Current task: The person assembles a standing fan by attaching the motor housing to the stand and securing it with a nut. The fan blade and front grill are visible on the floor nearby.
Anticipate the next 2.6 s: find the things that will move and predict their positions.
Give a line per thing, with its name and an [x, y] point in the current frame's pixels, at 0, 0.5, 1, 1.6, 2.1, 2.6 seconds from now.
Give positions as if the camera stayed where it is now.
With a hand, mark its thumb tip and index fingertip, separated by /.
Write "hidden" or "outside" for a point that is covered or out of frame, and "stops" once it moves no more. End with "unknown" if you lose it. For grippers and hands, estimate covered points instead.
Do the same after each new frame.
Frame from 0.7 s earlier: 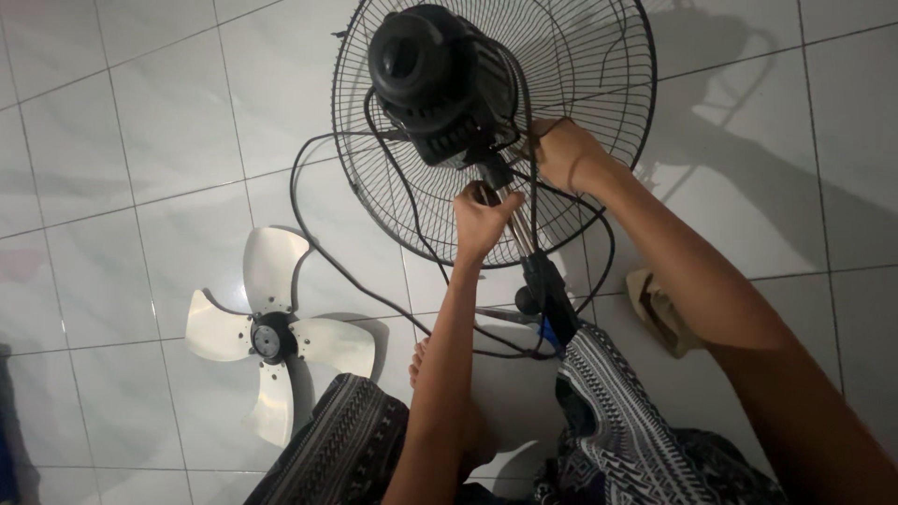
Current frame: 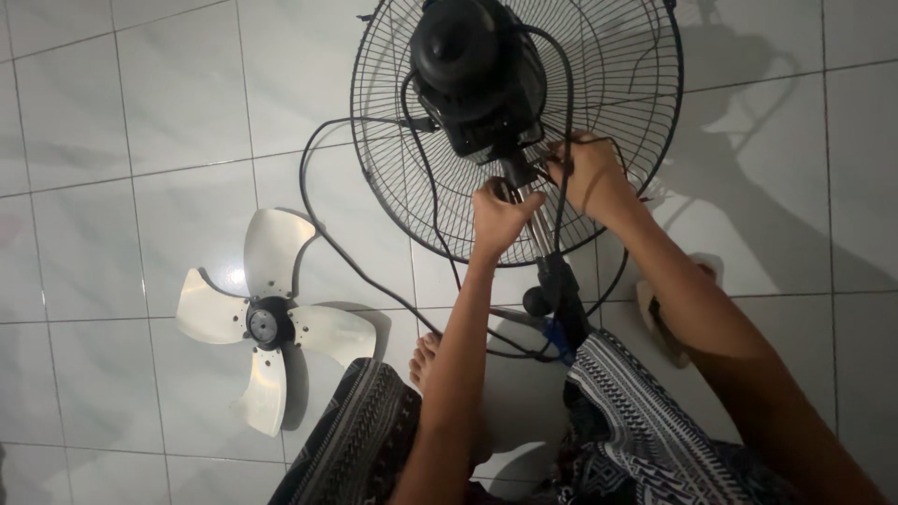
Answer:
right hand: [550, 164]/[555, 155] [553, 166]/[565, 171] [559, 164]/[560, 161] [562, 160]/[563, 148] [562, 163]/[560, 146] [555, 156]/[553, 144]

